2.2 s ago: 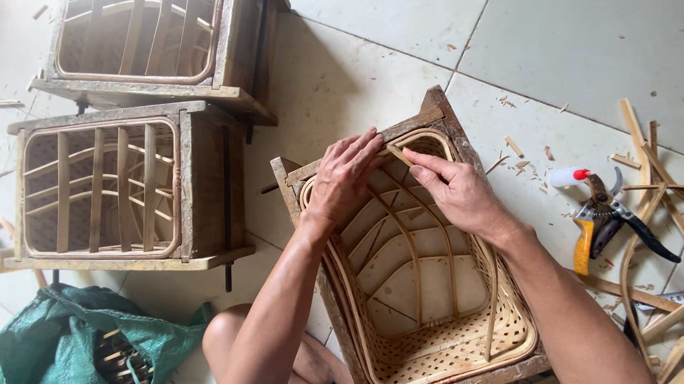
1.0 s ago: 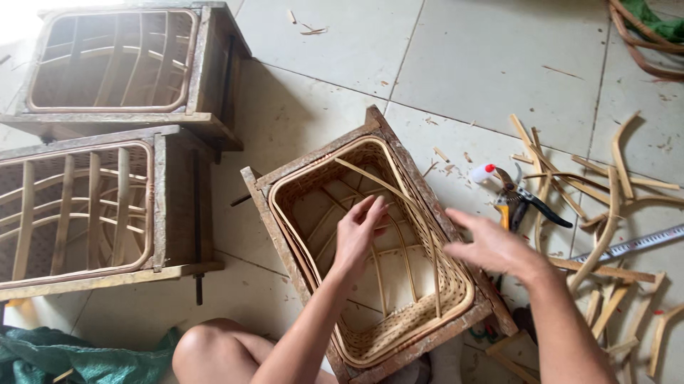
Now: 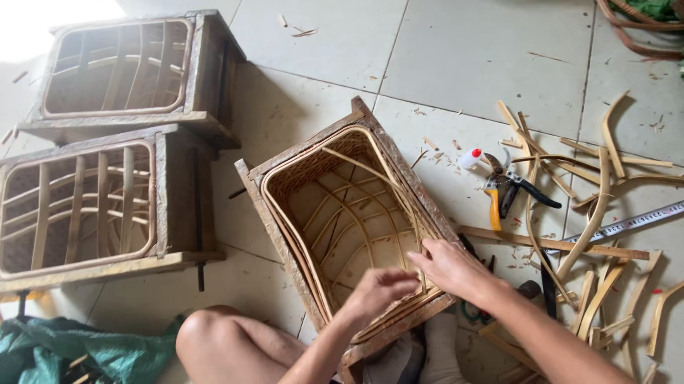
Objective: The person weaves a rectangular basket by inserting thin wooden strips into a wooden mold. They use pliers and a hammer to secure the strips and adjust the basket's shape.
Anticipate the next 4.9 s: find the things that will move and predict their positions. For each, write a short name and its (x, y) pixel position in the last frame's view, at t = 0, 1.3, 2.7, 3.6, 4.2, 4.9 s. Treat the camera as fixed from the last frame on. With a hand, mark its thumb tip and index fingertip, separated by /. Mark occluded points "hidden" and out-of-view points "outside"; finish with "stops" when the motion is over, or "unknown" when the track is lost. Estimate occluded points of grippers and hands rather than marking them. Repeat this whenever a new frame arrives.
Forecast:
wooden mold with woven basket in progress: (353, 237) (353, 237) (362, 235) (360, 234) (355, 228) (359, 222)
dark-handled hammer: hidden hidden hidden (546, 336) (549, 347) (486, 361)
left hand: (412, 280)/(418, 272) (388, 186)/(375, 183) (251, 327)/(236, 323) (264, 338)/(251, 313) (401, 346)/(391, 297) (377, 360)/(361, 326)
right hand: (410, 255)/(425, 262) (433, 229)/(449, 203) (427, 245)/(434, 206) (560, 276)/(547, 248) (530, 334)/(540, 308) (489, 363)/(473, 330)

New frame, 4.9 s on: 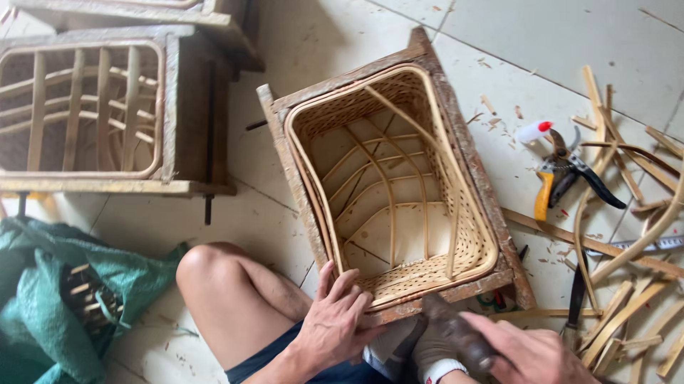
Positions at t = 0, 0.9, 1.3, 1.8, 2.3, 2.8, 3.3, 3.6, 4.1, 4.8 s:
wooden mold with woven basket in progress: (390, 187) (384, 194) (394, 197) (397, 204) (391, 172) (403, 188) (402, 164) (406, 176) (376, 181) (371, 185)
dark-handled hammer: (497, 357) (576, 341) (598, 307) (631, 284) (582, 199) (327, 214) (316, 190) (387, 207) (535, 324) (589, 360)
left hand: (380, 331)/(369, 295) (436, 300)/(433, 290) (349, 135)/(334, 101) (359, 114)/(322, 108) (324, 95)/(292, 105) (290, 155)/(272, 153) (303, 152)/(284, 148) (303, 153)/(280, 143) (379, 302)/(395, 249) (376, 296)/(382, 259)
right hand: (497, 358)/(489, 323) (552, 322)/(557, 308) (578, 269)/(581, 268) (610, 246)/(613, 247) (555, 200)/(541, 194) (362, 169)/(336, 169) (351, 141)/(329, 148) (408, 212)/(404, 185) (511, 319)/(502, 283) (558, 335)/(568, 322)

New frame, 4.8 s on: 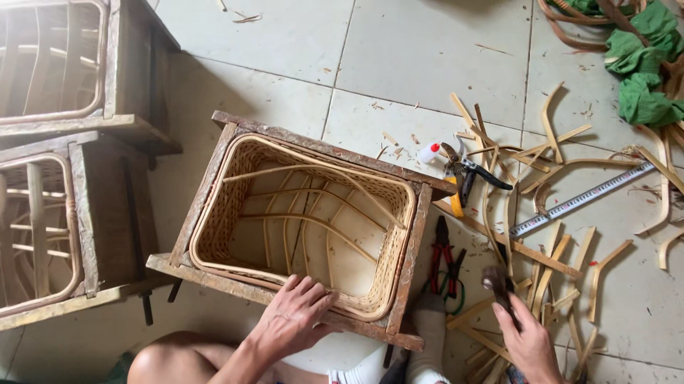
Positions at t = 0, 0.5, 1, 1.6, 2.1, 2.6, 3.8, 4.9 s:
wooden mold with woven basket in progress: (305, 229) (312, 223) (312, 223) (305, 227) (321, 233) (324, 235) (327, 208) (290, 246)
curved bamboo strip: hidden hidden (535, 295) (487, 309) (502, 271) (313, 163) (314, 190) (306, 192)
dark-handled hammer: (515, 320) (499, 319) (485, 323) stops
left hand: (339, 329)/(335, 292) (398, 253)/(391, 238) (256, 187)/(246, 174) (212, 239)/(195, 243) (227, 250)/(200, 246) (226, 253)/(200, 242) (226, 254)/(196, 234) (292, 302)/(276, 267)
right hand: (499, 309)/(504, 294) (484, 313)/(492, 298) (487, 311)/(489, 303) (484, 281)/(487, 285) (491, 225)/(497, 215) (256, 160)/(233, 153) (241, 216)/(226, 216) (545, 200)/(551, 208)

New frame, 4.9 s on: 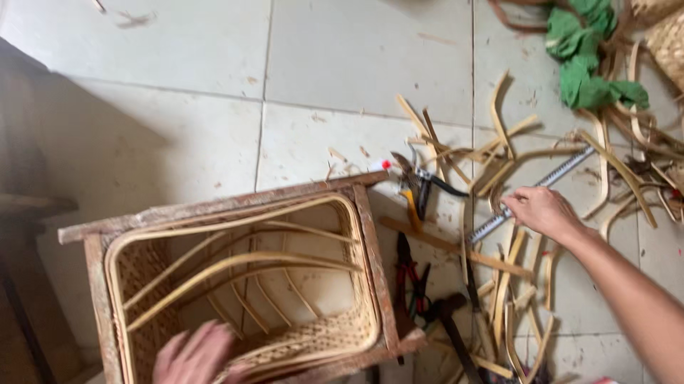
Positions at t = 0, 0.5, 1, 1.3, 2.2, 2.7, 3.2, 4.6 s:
wooden mold with woven basket in progress: (240, 288) (241, 291) (263, 283) (261, 284) (287, 272) (282, 269) (274, 280) (260, 279)
curved bamboo strip: (500, 197) (466, 200) (450, 162) (299, 226) (270, 269) (276, 260) (260, 256) (257, 261)
dark-handled hammer: (456, 339) (456, 339) (456, 339) (456, 339) hidden hidden hidden (466, 327)
left hand: (253, 352)/(228, 316) (322, 347)/(323, 324) (330, 359)/(335, 320) (272, 341)/(239, 306) (149, 347)/(109, 341) (159, 343)/(148, 314) (151, 340)/(94, 333) (341, 359)/(332, 319)
right hand: (496, 195)/(502, 201) (470, 170)/(477, 166) (428, 153)/(412, 125) (223, 250)/(193, 233) (170, 319)/(160, 313) (186, 312)/(183, 304) (210, 295)/(182, 275) (455, 320)/(466, 303)

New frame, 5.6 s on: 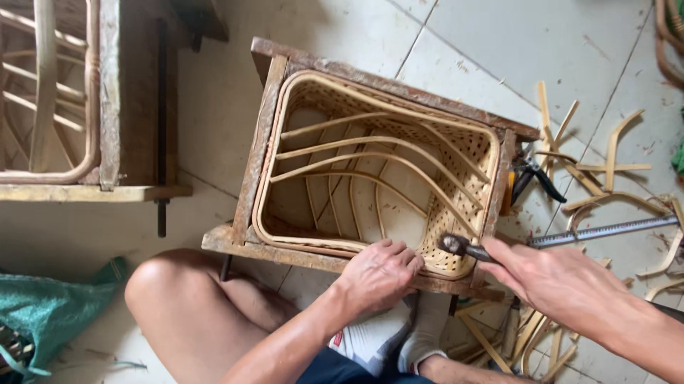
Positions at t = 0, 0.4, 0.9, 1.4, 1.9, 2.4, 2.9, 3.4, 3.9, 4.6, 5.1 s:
wooden mold with woven basket in progress: (376, 176) (373, 180) (364, 185) (373, 194) (367, 198) (343, 195) (343, 195) (347, 203) (358, 207) (366, 206) (359, 211)
dark-handled hammer: (524, 267) (547, 285) (568, 293) (608, 222) (538, 217) (512, 306) (533, 289) stops
red and black pliers: (473, 247) (473, 247) (473, 247) (473, 247) (473, 247) (473, 247) (470, 246) (516, 256) (494, 195) (483, 183) (492, 185)
left hand: (406, 282)/(409, 265) (406, 292)/(409, 259) (398, 291)/(414, 259) (425, 185)/(424, 156) (445, 146)/(411, 114) (435, 149)/(405, 119) (436, 153)/(405, 126) (431, 145)/(422, 113) (439, 127)/(436, 122) (454, 129)/(448, 122) (442, 136)/(438, 130)
right hand: (482, 272)/(482, 244) (487, 280)/(487, 256) (500, 273)/(494, 261) (509, 189)/(502, 188) (507, 228)/(504, 235) (469, 308)/(482, 297) (445, 257)/(451, 246) (492, 269)/(491, 259) (473, 218)/(447, 206) (468, 205)/(460, 203) (470, 215)/(461, 208)

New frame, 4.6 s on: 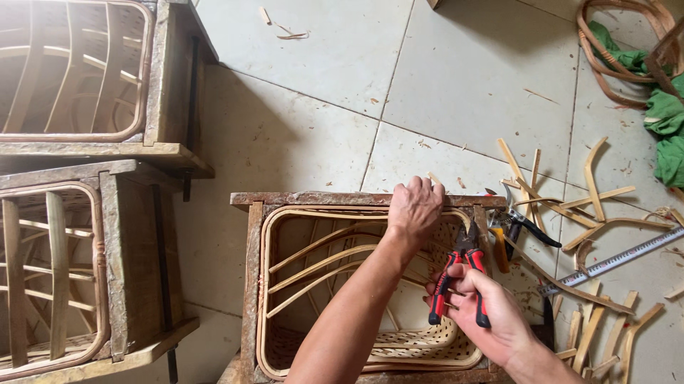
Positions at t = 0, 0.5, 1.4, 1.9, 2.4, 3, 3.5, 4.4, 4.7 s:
wooden mold with woven basket in progress: (369, 290) (363, 296) (359, 278) (361, 289) (354, 288) (344, 289) (359, 288) (369, 286) (368, 288)
red and black pliers: (464, 267) (471, 271) (506, 275) (528, 311) (495, 322) (492, 311) stops
wooden-handled knife with dark blade: (548, 320) (548, 320) (548, 320) (548, 320) (548, 320) (548, 320) (566, 337) (506, 197) (512, 184)
left hand: (433, 200)/(427, 193) (425, 207)/(420, 201) (389, 217)/(360, 193) (387, 218)/(356, 196) (393, 221)/(353, 197) (364, 230)/(364, 198) (352, 222)/(361, 203) (390, 219)/(371, 196) (391, 220)/(371, 198)
right hand: (463, 277)/(456, 275) (466, 290)/(456, 283) (499, 307)/(483, 297) (498, 324)/(508, 319) (489, 340)/(494, 322) (534, 328)/(541, 338) (522, 330)/(534, 317) (455, 208)/(441, 194) (465, 190)/(459, 201)

